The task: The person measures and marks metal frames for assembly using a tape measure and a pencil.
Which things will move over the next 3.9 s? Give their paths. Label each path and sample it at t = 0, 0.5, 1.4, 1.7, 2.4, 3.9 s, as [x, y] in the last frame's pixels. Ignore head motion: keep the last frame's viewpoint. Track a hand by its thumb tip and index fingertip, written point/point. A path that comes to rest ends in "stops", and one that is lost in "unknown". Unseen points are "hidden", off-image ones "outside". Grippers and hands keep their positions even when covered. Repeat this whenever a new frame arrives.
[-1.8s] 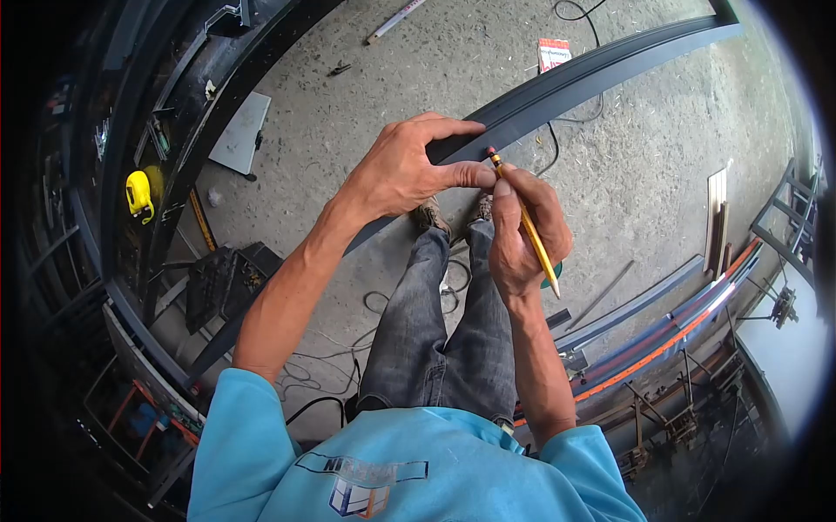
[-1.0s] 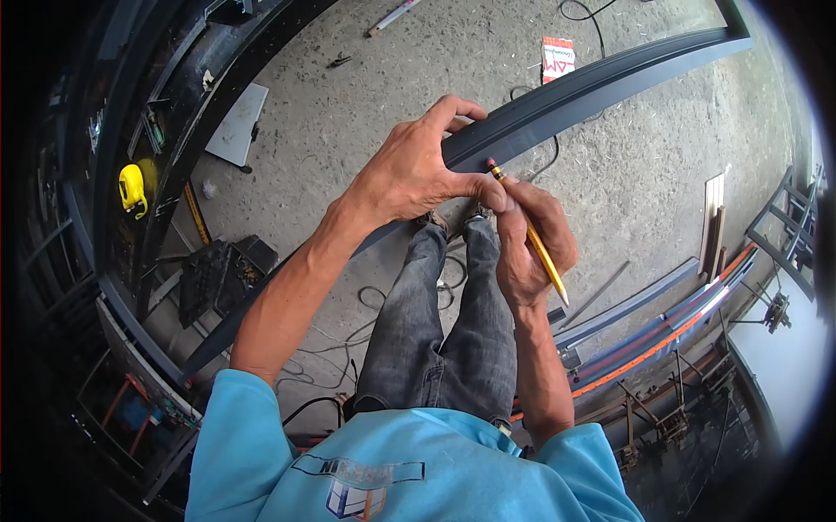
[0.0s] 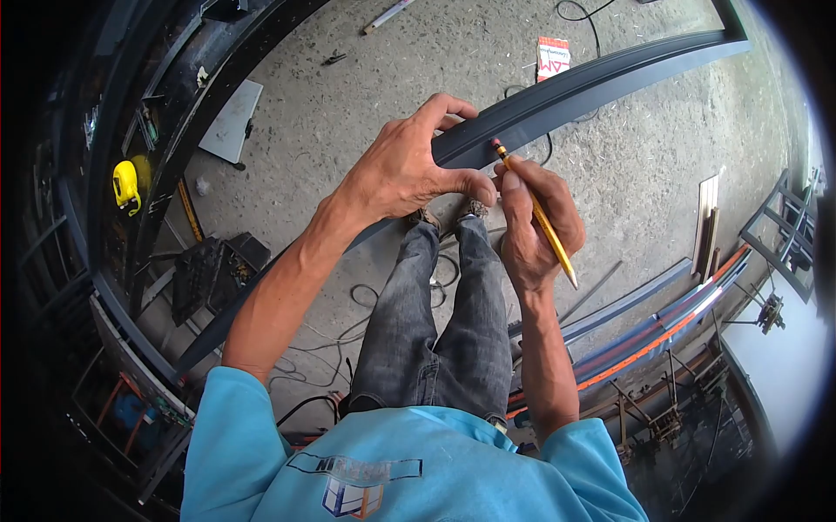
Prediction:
yellow pencil: [537, 213] [523, 215] [559, 204] [548, 205] [560, 212] [611, 114]
left hand: [494, 211]/[468, 120] [491, 204]/[464, 119] [491, 187]/[484, 138] [489, 184]/[487, 133] [494, 185]/[488, 135] [520, 238]/[511, 173]
right hand: [510, 184]/[514, 169] [498, 190]/[498, 173] [529, 173]/[530, 158] [517, 175]/[521, 161] [533, 181]/[535, 164] [614, 12]/[435, 95]

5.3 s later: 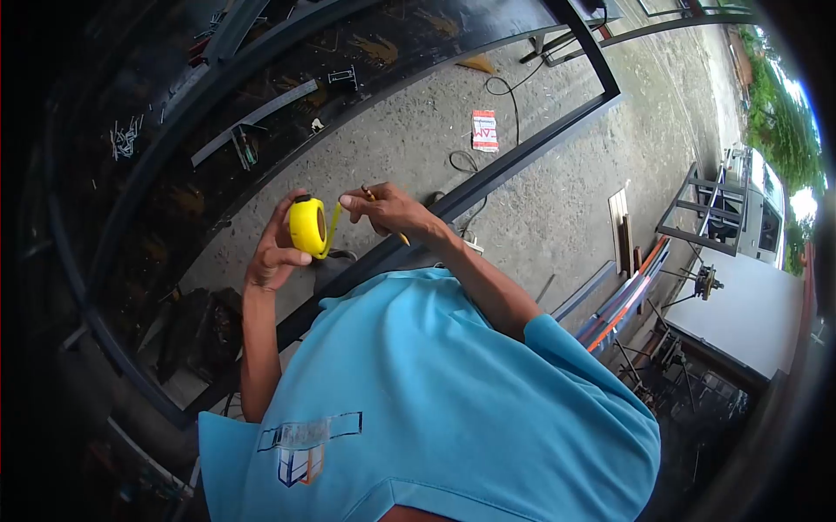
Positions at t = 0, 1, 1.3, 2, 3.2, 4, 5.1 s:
yellow pencil: [385, 217] [632, 104] [621, 106] [624, 107] [625, 110] [537, 108] hidden
yellow tape measure: [308, 224] [420, 258] [416, 266] [419, 263] [425, 258] [518, 196] [276, 375]
left hand: [304, 263]/[304, 193] [465, 220]/[451, 229] [430, 224]/[415, 223] [437, 227]/[419, 225] [423, 231]/[415, 237] [507, 162]/[494, 165] [182, 425]/[182, 420]
right hand: [350, 188]/[350, 201] [625, 86]/[621, 88] [615, 87]/[612, 89] [618, 89]/[612, 88] [619, 89]/[613, 87] [519, 113]/[499, 99] [278, 391]/[260, 377]

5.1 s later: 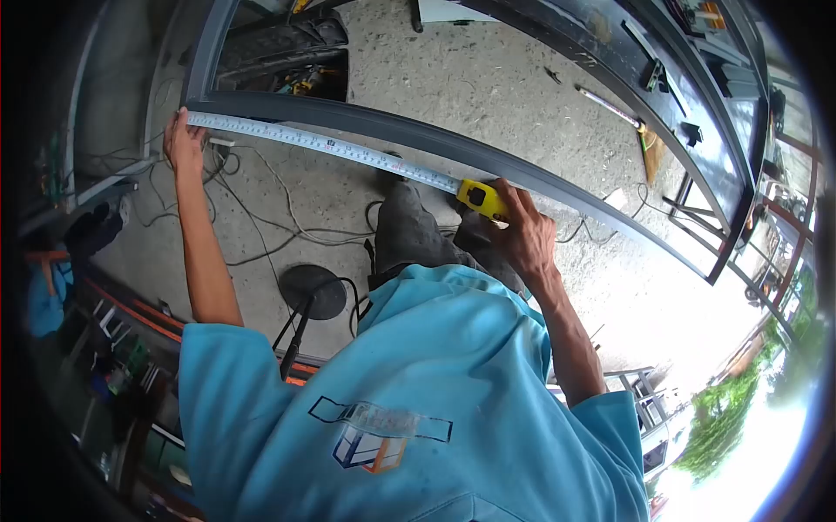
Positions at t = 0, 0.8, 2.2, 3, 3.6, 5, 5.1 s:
yellow tape measure: [483, 200] [543, 210] [566, 208] [574, 206] [575, 205] [583, 207] [585, 209]
left hand: [182, 108]/[185, 105] [517, 188]/[521, 188] [531, 197]/[539, 190] [537, 197]/[545, 187] [537, 199]/[548, 190] [552, 197]/[547, 198] [555, 197]/[551, 200]
right hand: [487, 219]/[499, 185] [600, 213]/[592, 194] [532, 176]/[528, 170] [534, 179]/[529, 172] [525, 174]/[519, 171] [533, 179]/[528, 177] [544, 178]/[539, 176]

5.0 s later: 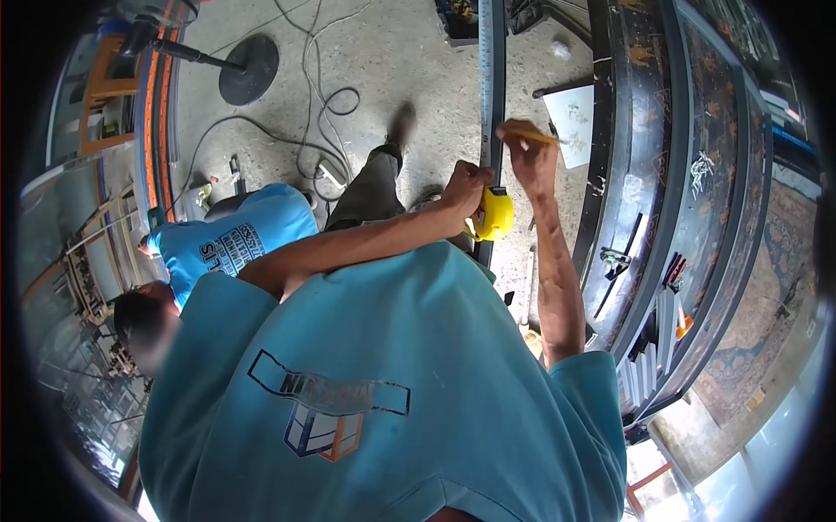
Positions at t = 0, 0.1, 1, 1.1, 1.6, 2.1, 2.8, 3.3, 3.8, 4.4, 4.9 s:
yellow pencil: [534, 136] [535, 151] [548, 137] [527, 160] [518, 171] [515, 171] [516, 165] [514, 170] [530, 232] [569, 202] [595, 180]
yellow tape measure: [492, 214] [491, 217] hidden hidden hidden hidden hidden hidden [486, 268] [497, 232] [478, 182]
right hand: [506, 137]/[505, 132] [509, 151]/[508, 147] [561, 153]/[548, 139] [545, 154]/[530, 145] [490, 153]/[504, 140] [485, 156]/[503, 140] [504, 145]/[498, 138] [487, 158]/[501, 136] [541, 203]/[545, 204] [508, 208]/[517, 222] [498, 188]/[519, 194]

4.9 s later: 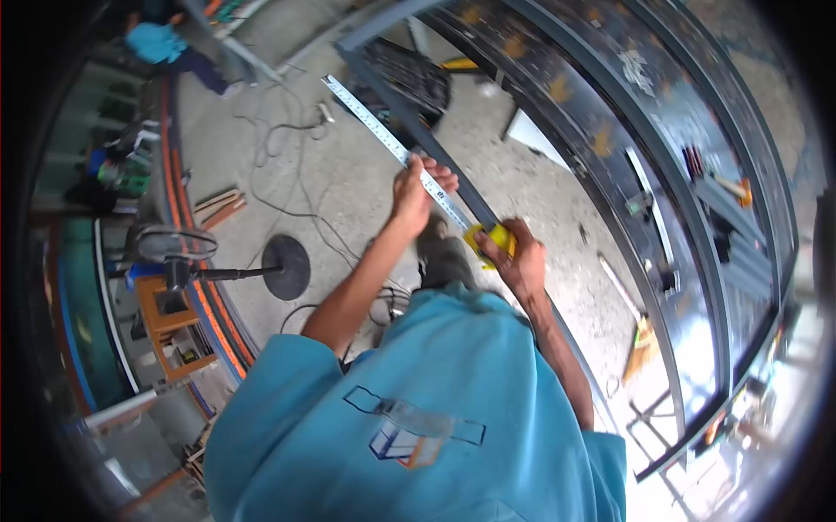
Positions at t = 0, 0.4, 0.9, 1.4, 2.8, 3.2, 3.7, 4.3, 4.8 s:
yellow pencil: [550, 170] [555, 148] hidden hidden [418, 242] [421, 241] [442, 239] [457, 218] [423, 273]
yellow tape measure: [492, 241] [533, 174] [625, 124] stops
combination square: [645, 204] [645, 204] [645, 204] [645, 204] [449, 203] [449, 203] [444, 206] stops
left hand: [420, 158]/[439, 166] [515, 123]/[518, 146] [403, 120]/[404, 121] [457, 187]/[462, 172] [432, 187]/[468, 192] stops
right hand: [481, 237]/[504, 228] [531, 138]/[552, 140] [653, 196]/[659, 191] [641, 255]/[646, 253] [420, 220]/[432, 223] [420, 220]/[432, 222] [454, 230]/[464, 228] [462, 206]/[468, 203] [428, 256]/[422, 257]

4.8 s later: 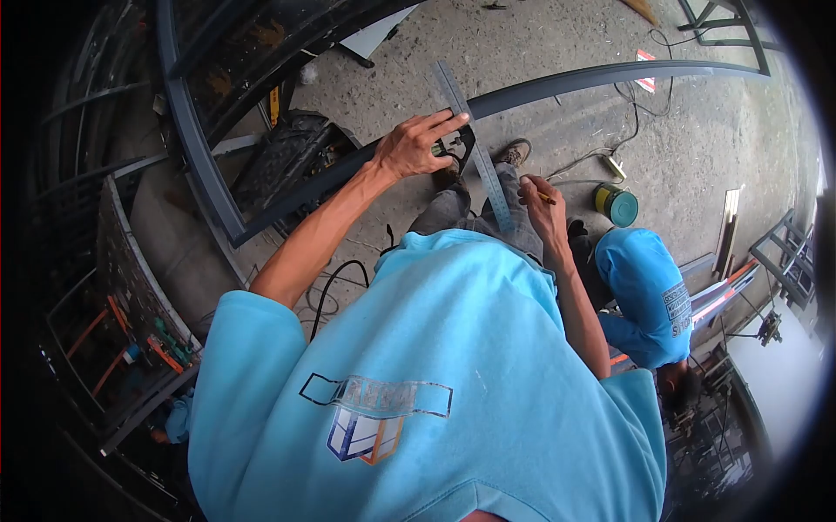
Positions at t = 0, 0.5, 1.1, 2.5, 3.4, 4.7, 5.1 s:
yellow pencil: [541, 194] [550, 182] hidden [516, 191] [511, 132] stops
combination square: [468, 144] [506, 106] outside hidden hidden hidden hidden
small dark metal profile piece: outside outside outside [498, 167] [501, 142] [517, 141] [516, 140]
left hand: [444, 155]/[467, 117] [452, 152]/[438, 103] [438, 105]/[421, 100] [479, 156]/[495, 126] [481, 135]/[472, 106] stops
right hand: [524, 183]/[519, 189] [530, 164]/[526, 166] outside [535, 153]/[499, 161] [491, 121]/[491, 128] [495, 117]/[497, 136] [496, 117]/[495, 135]

